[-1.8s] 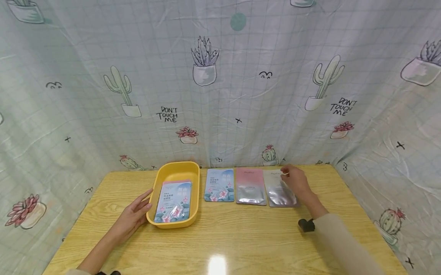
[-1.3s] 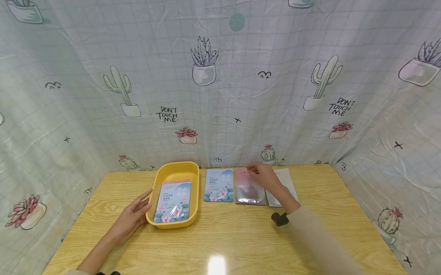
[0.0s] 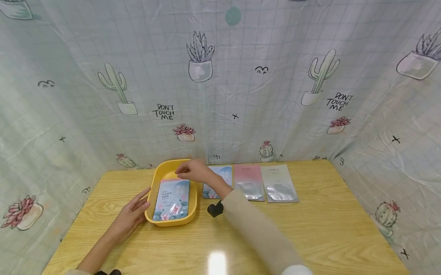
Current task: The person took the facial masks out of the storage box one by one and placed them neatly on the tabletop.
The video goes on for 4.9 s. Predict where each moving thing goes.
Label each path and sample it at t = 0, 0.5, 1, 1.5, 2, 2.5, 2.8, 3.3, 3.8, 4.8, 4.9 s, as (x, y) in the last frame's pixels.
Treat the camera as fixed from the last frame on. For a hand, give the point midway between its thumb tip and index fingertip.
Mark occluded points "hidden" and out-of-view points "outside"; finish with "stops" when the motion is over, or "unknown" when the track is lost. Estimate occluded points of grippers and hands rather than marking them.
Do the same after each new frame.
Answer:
blue floral facial mask packet: (172, 201) (172, 201) (173, 201) (171, 197) (172, 194) (170, 195) (169, 195) (168, 197) (164, 188) (167, 182) (167, 176)
right hand: (175, 176) (168, 183) (173, 188) (170, 179) (171, 172) (173, 176) (172, 175) (171, 185) (169, 180) (175, 180) (175, 175)

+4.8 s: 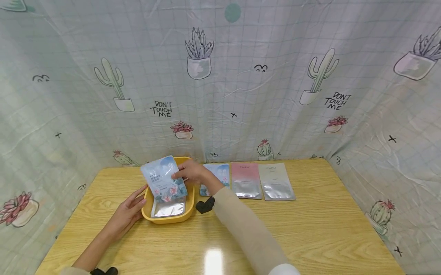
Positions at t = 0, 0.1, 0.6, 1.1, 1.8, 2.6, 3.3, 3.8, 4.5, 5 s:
blue floral facial mask packet: (164, 180) (165, 174) (171, 160) (180, 157) (201, 155) (218, 161) (227, 178) (226, 191) (218, 213) (216, 220)
right hand: (172, 178) (172, 173) (177, 161) (191, 158) (205, 154) (224, 160) (232, 175) (231, 190) (224, 206) (226, 212)

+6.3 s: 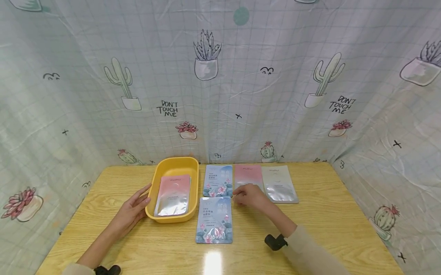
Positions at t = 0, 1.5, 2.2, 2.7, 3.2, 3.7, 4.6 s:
pink and silver facial mask packet: (174, 196) (174, 196) (173, 195) (173, 193) (174, 186) (171, 179) (169, 174)
right hand: (232, 198) (170, 175) (170, 178) (170, 179) (171, 169) (171, 160) (171, 165)

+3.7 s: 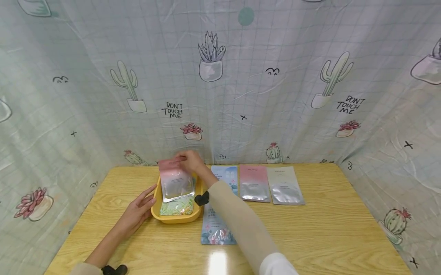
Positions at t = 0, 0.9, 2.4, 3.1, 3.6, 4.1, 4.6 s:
pink and silver facial mask packet: (176, 180) (174, 175) (177, 168) (179, 166) (185, 164) (191, 161) (202, 161)
right hand: (176, 161) (176, 166) (179, 169) (183, 166) (188, 162) (196, 160) (208, 163)

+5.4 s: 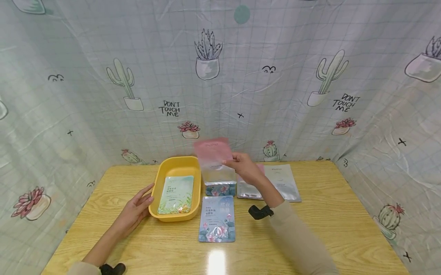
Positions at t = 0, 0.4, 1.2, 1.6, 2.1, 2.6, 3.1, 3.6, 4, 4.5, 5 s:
pink and silver facial mask packet: (216, 161) (227, 168) (241, 177) (245, 179) (252, 184) (260, 195) (254, 209) (254, 215) (253, 217) stops
right hand: (225, 165) (231, 166) (243, 174) (246, 175) (254, 184) (261, 193) (264, 207) (266, 210) (266, 214) stops

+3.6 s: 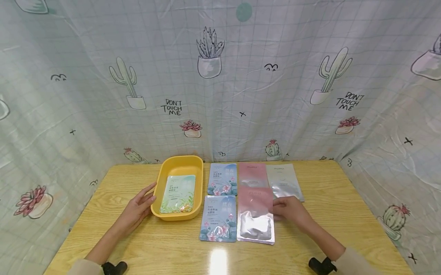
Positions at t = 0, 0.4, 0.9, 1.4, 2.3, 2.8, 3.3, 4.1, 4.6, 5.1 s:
right hand: (268, 210) (268, 213) (266, 213) (267, 214) (229, 186) (189, 176) (178, 169) (181, 176) (179, 177) (183, 176)

